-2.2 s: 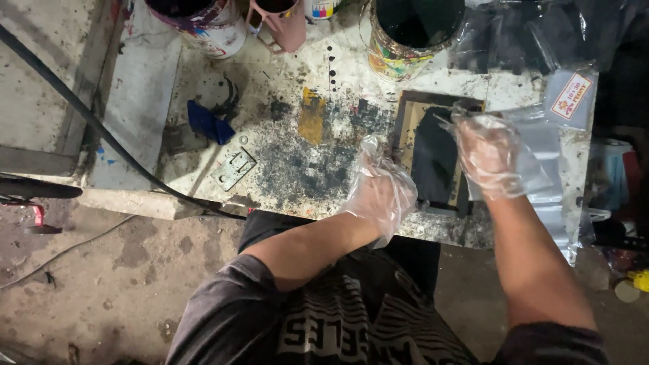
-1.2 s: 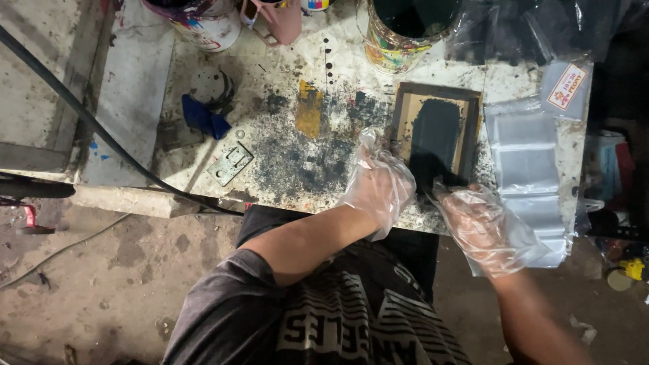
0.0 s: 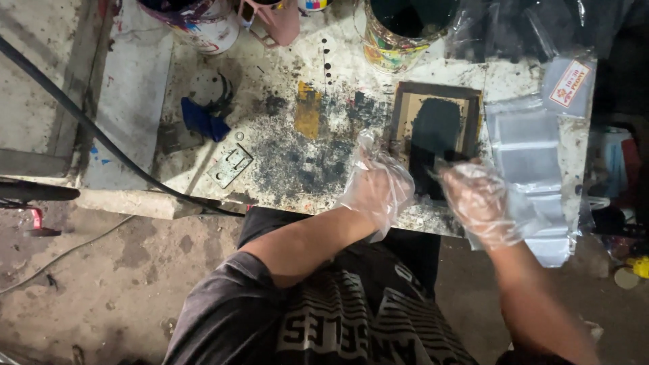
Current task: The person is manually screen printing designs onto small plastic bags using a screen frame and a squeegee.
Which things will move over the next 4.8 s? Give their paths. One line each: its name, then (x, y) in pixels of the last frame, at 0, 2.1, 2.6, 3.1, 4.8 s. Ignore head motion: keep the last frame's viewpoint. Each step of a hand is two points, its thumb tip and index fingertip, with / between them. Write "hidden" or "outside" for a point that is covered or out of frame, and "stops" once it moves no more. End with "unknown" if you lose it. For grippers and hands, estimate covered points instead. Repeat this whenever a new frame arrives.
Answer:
flat metal plate squeegee: (448, 169) (429, 198) stops
left hand: (380, 229)/(393, 190) (249, 116)/(293, 112) (316, 137)/(322, 134) (273, 116)/(295, 111) (296, 131)/(287, 129)
right hand: (476, 174)/(442, 176) (499, 187)/(493, 195) (491, 208)/(481, 204) (408, 195)/(387, 185) (455, 187)/(461, 194)

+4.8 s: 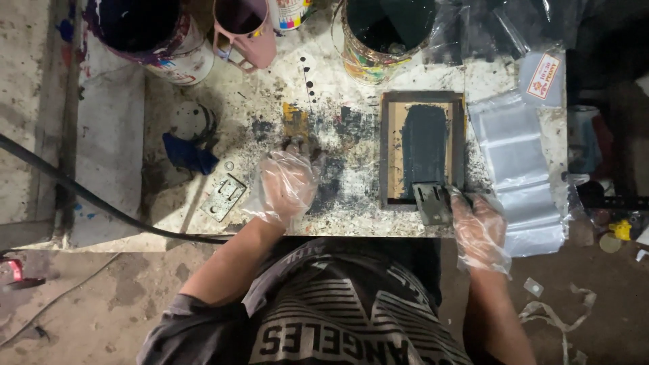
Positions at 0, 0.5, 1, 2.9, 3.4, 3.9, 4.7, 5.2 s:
small wooden screen printing frame: (423, 150) (423, 150) (426, 150) (434, 150) (377, 158) stops
flat metal plate squeegee: (433, 204) (433, 204) (433, 204) (443, 213) (390, 213) stops
left hand: (292, 157)/(283, 156) (261, 163)/(269, 163) (247, 145)/(272, 136) (277, 157)/(315, 164) (278, 163)/(309, 158) (272, 159)/(308, 147) (278, 144)/(313, 130) (294, 197)/(297, 181)
right hand: (454, 188)/(460, 193) (492, 219)/(476, 209) (489, 216)/(485, 215) (484, 208)/(501, 243) (418, 215)/(412, 231) (399, 214)/(403, 218) (438, 198)/(448, 202) (444, 210)/(430, 212)

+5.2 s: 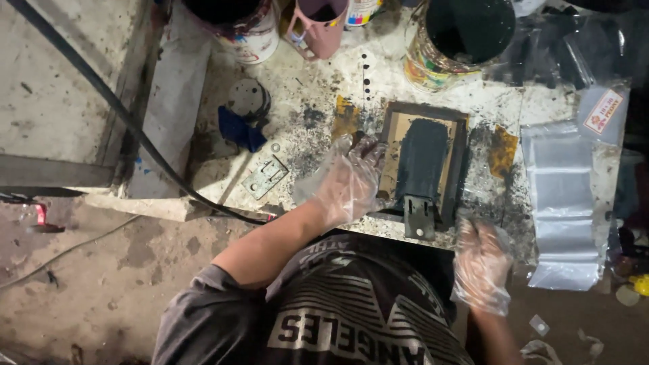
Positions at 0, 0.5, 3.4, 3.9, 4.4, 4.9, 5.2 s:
flat metal plate squeegee: (420, 218) (423, 209) (435, 173) (435, 126) (431, 200) (435, 178) (437, 118)
left hand: (333, 189)/(339, 173) (342, 145)/(366, 175) (337, 182)/(343, 195) (330, 183)/(350, 186) (354, 206)/(370, 187) (345, 207)/(370, 188) (340, 204)/(365, 189)
right hand: (484, 227)/(471, 226) (452, 204)/(432, 189) (484, 224)/(463, 179) (479, 122)/(466, 120) (432, 206)/(445, 207) (491, 246)/(453, 177) (470, 131)/(431, 123)

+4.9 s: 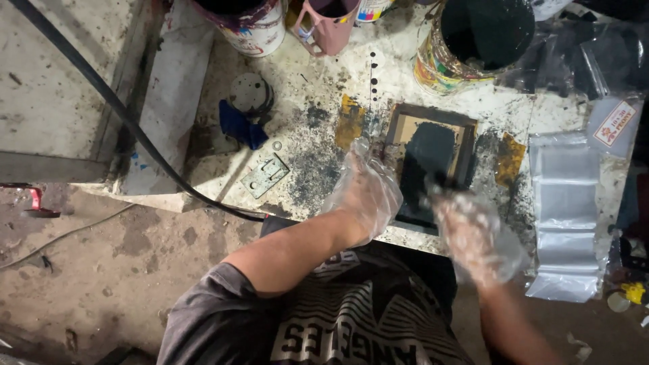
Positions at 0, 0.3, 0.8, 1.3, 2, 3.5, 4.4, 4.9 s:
flat metal plate squeegee: (444, 193) (446, 126) (436, 162) (437, 207) (451, 150) (447, 194) (437, 188) (428, 218)
left hand: (347, 215)/(374, 196) (342, 213)/(368, 197) (361, 226)/(377, 192) (370, 207)/(381, 187) (346, 208)/(361, 199) (365, 212)/(361, 213) (361, 211)/(379, 191) (350, 221)/(374, 199)
right hand: (501, 270)/(465, 195) (481, 142)/(440, 131) (449, 195)/(426, 170) (414, 239)/(411, 225) (531, 231)/(479, 161) (502, 271)/(470, 203) (464, 197)/(441, 198) (457, 227)/(427, 223)

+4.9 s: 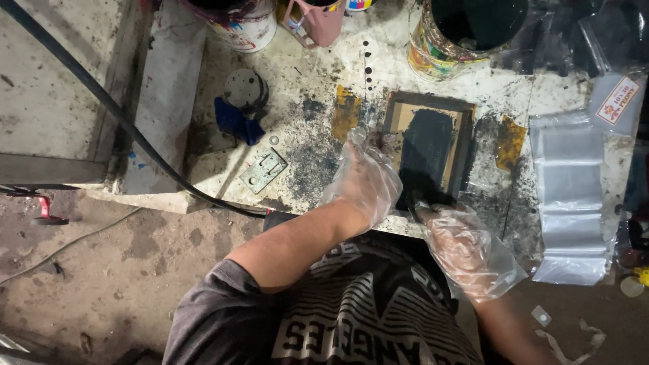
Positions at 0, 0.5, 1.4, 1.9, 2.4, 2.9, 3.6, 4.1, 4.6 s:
flat metal plate squeegee: (430, 206) (443, 169) (435, 153) (429, 206) (423, 209) (418, 205) (417, 215) stops
left hand: (349, 209)/(372, 186) (357, 202)/(356, 196) (364, 204)/(364, 196) (358, 211)/(368, 191) (339, 151)/(364, 162) (361, 154)/(344, 155) (345, 132)/(358, 139) (357, 173)/(367, 166) (367, 163)/(374, 159)
right hand: (459, 213)/(429, 211) (528, 236)/(468, 175) (491, 190)/(458, 157) (485, 240)/(441, 204) (426, 231)/(419, 218) (435, 214)/(426, 201) (451, 238)/(469, 240) (540, 275)/(519, 221) (524, 237)/(506, 222)

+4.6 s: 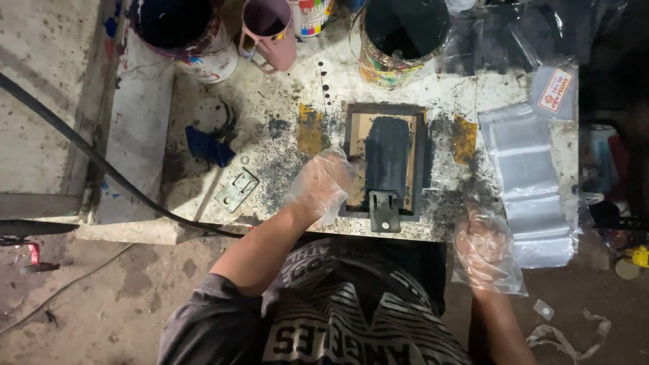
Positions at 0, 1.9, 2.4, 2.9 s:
small wooden screen printing frame: (384, 161) (395, 158) (332, 140) (324, 153)
flat metal plate squeegee: (383, 211) (387, 211) (331, 196) (323, 204)
left hand: (331, 168)/(336, 163) (336, 155)/(343, 151) (286, 137)/(289, 141) (260, 149)/(258, 155)
right hand: (489, 223)/(470, 211) (487, 227)/(476, 214) (486, 228)/(472, 214) (477, 224)/(460, 200)

